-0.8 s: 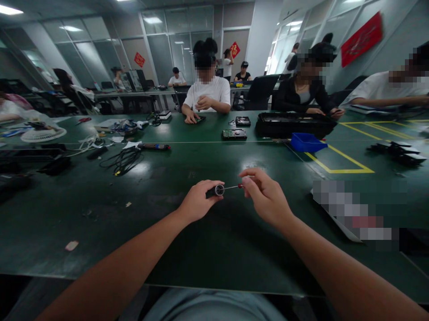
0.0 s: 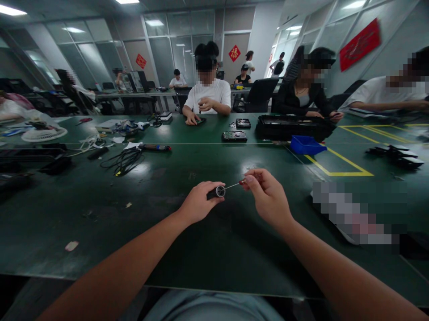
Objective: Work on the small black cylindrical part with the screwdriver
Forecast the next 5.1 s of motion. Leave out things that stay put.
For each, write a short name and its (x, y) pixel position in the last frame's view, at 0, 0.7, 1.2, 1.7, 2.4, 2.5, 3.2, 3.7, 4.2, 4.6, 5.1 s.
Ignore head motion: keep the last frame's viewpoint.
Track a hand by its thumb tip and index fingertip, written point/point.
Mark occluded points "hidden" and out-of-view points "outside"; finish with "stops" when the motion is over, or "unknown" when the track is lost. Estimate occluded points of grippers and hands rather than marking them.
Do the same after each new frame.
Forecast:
right hand: (247, 176)/(245, 175) (253, 171)/(248, 175) (246, 180)/(243, 181) (251, 177)/(243, 180) (249, 176)/(243, 185) (248, 177)/(242, 183) (247, 177)/(242, 183) (248, 177)/(243, 184) (247, 179)/(244, 182) (250, 178)/(242, 182) (248, 174)/(244, 178)

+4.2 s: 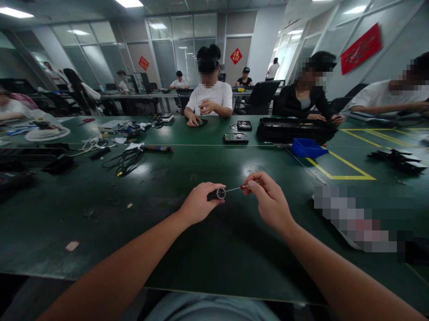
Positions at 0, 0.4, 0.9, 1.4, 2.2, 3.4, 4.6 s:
small black cylindrical part with silver rim: (217, 194) (216, 194) (216, 194) (218, 195) (217, 194) (215, 192) (235, 188)
small red-handled screwdriver: (242, 187) (242, 189) (242, 185) (246, 183) (240, 188) (245, 186) (256, 176)
left hand: (223, 200)/(227, 187) (223, 201)/(226, 188) (223, 201)/(226, 187) (224, 201)/(228, 187) (224, 199)/(227, 187) (221, 197)/(223, 185) (239, 193)/(237, 190)
right hand: (248, 181)/(245, 184) (251, 180)/(243, 184) (249, 176)/(245, 180) (256, 169)/(250, 177) (244, 185)/(242, 186) (246, 180)/(246, 183) (264, 172)/(260, 173)

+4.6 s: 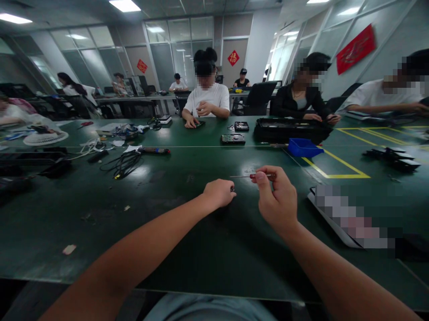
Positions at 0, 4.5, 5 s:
small black cylindrical part with silver rim: (232, 189) hidden (154, 171)
small red-handled screwdriver: (251, 177) (240, 182) (240, 181)
right hand: (258, 173)/(255, 173) (244, 177)/(242, 179) (243, 177)/(240, 176)

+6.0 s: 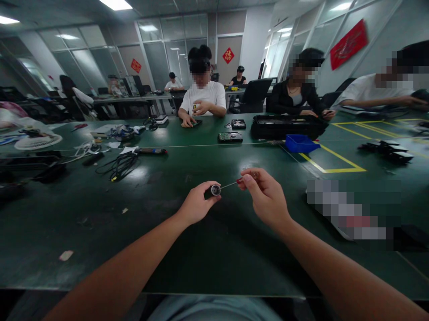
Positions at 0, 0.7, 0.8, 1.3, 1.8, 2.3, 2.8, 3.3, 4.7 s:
right hand: (243, 176)/(239, 175) (237, 179)/(239, 184) (236, 181)/(239, 186) (239, 180)/(234, 182) (239, 178)/(237, 177) (248, 169)/(244, 175) (239, 176)/(238, 181) (239, 182)/(236, 183) (244, 174)/(239, 181)

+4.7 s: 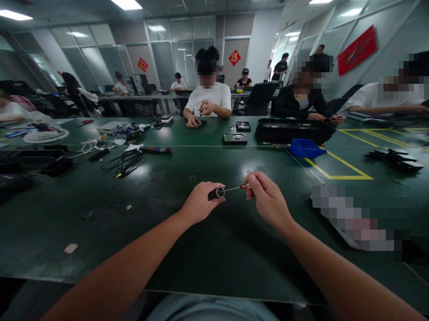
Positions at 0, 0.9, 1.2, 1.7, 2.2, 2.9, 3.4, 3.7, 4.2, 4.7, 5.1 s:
right hand: (249, 177)/(244, 183) (252, 174)/(247, 178) (250, 174)/(246, 180) (249, 175)/(247, 181) (242, 183)/(241, 184) (246, 178)/(238, 183) (243, 183)/(237, 179) (245, 180)/(240, 180) (248, 171)/(246, 181) (249, 174)/(245, 178) (241, 181)/(245, 189)

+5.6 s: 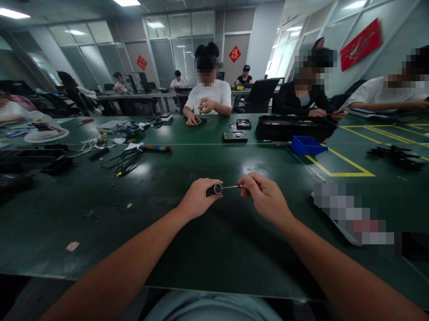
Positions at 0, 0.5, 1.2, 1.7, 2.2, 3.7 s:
small black cylindrical part with silver rim: (215, 189) (214, 189) (215, 190) (215, 190) (217, 189) (252, 211)
small red-handled screwdriver: (239, 186) (239, 187) (240, 188) (240, 187) (246, 180) (258, 168)
right hand: (244, 177)/(238, 185) (244, 180)/(238, 180) (247, 175)/(239, 185) (246, 176)/(241, 184) (251, 168)/(248, 177) (271, 162)/(265, 165)

